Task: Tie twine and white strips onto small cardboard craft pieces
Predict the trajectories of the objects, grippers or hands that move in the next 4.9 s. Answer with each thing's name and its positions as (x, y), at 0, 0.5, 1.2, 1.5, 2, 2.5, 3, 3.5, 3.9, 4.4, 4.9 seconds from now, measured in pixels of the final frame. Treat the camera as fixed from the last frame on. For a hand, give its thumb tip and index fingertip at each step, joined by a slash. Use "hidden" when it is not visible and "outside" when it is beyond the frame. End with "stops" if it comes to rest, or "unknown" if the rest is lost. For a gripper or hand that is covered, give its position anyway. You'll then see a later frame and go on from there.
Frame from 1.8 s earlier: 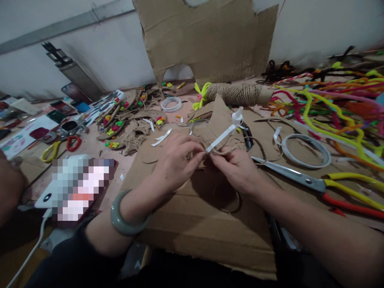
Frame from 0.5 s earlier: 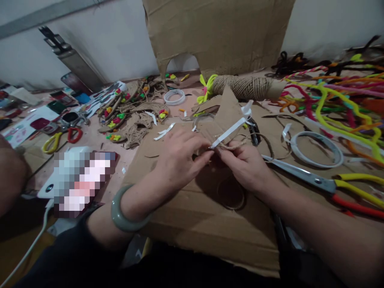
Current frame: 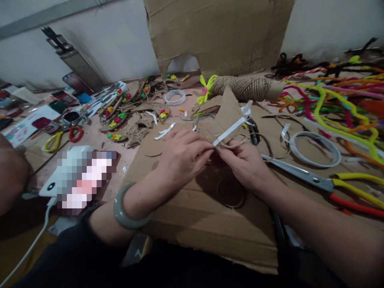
left hand: (212, 149)/(212, 150) (209, 148)/(209, 152) (209, 146)/(209, 151) (209, 146)/(210, 151) (207, 147)/(208, 152) (204, 148)/(208, 154) (206, 147)/(209, 152) (208, 148)/(207, 153) (206, 148)/(207, 155) (205, 151)/(208, 156) (204, 151)/(207, 155)

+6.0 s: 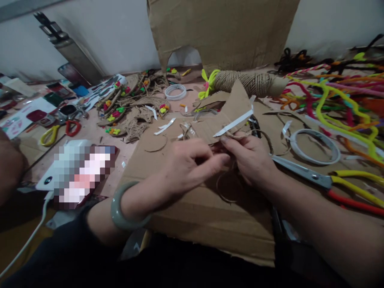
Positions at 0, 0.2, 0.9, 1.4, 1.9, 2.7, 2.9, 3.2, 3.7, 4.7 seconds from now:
cardboard cutout with white tape strip: (228, 117) (226, 117) (195, 115) (199, 126) (204, 125) (207, 125) (211, 126) (212, 128) stops
length of jute twine: (227, 138) (230, 138) (217, 146) (209, 156) (210, 151) (214, 152) (213, 153) (213, 155) (214, 155) (215, 148)
left hand: (226, 150)/(208, 166) (231, 153)/(221, 163) (194, 133)/(191, 144) (202, 141)/(200, 148) (212, 140)/(209, 132) (216, 141)/(210, 134) (218, 148)/(212, 143) (215, 150)/(207, 151) (217, 152)/(207, 154) (214, 148)/(204, 152)
right hand: (215, 137)/(218, 148) (219, 137)/(222, 151) (220, 152)/(213, 155) (208, 159)/(208, 133) (213, 152)/(210, 133) (220, 143)/(214, 137) (219, 144)/(216, 143) (218, 147)/(217, 153) (221, 147)/(219, 155) (217, 139)/(212, 134)

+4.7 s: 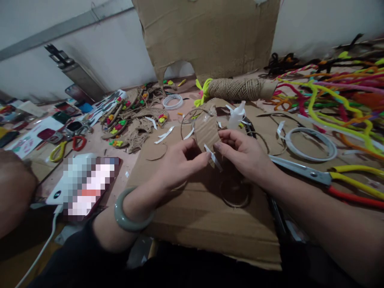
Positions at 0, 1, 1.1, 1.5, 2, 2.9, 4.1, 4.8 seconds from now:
left hand: (210, 153)/(202, 158) (208, 151)/(205, 158) (208, 152)/(206, 158) (204, 148)/(198, 161) (205, 148)/(198, 162) (208, 157)/(200, 166) stops
right hand: (213, 145)/(209, 139) (212, 147)/(207, 140) (212, 147)/(207, 140) (211, 147)/(207, 140) (212, 147)/(207, 140) (212, 152)/(212, 154) stops

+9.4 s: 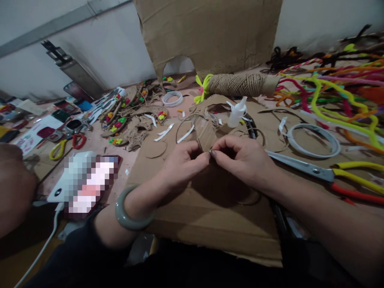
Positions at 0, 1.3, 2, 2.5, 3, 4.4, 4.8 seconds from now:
length of jute twine: (211, 154) (211, 154) (211, 154) (211, 153) (210, 154) (209, 143) (208, 143)
left hand: (210, 155)/(198, 163) (211, 155)/(199, 162) (211, 154)/(199, 162) (209, 153)/(198, 161) (210, 153)/(198, 161) (199, 142)/(198, 156) (201, 141)/(197, 157)
right hand: (213, 152)/(212, 156) (215, 152)/(217, 157) (215, 151)/(217, 156) (216, 151)/(218, 155) (212, 150)/(212, 158) (215, 140)/(215, 142) (215, 140)/(215, 142)

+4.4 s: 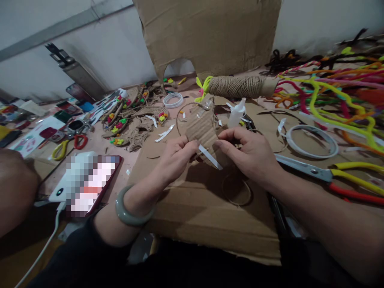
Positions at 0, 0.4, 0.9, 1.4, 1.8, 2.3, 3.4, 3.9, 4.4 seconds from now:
length of jute twine: (209, 143) (208, 143) (211, 142) (208, 143) (210, 133) (210, 136) (210, 150) (211, 150) (207, 147)
left hand: (200, 142)/(198, 157) (201, 142)/(197, 157) (211, 149)/(205, 157) (204, 138)/(197, 149) (200, 137)/(196, 156) (208, 145)/(207, 159) (209, 145)/(210, 155) (210, 145)/(211, 157) (205, 142)/(205, 151)
right hand: (215, 141)/(215, 143) (215, 141)/(215, 142) (215, 141)/(216, 143) (214, 140)/(217, 147) (222, 130)/(223, 139) (219, 136)/(218, 137) (218, 146)/(213, 151) (218, 144)/(213, 148) (211, 151)/(207, 143)

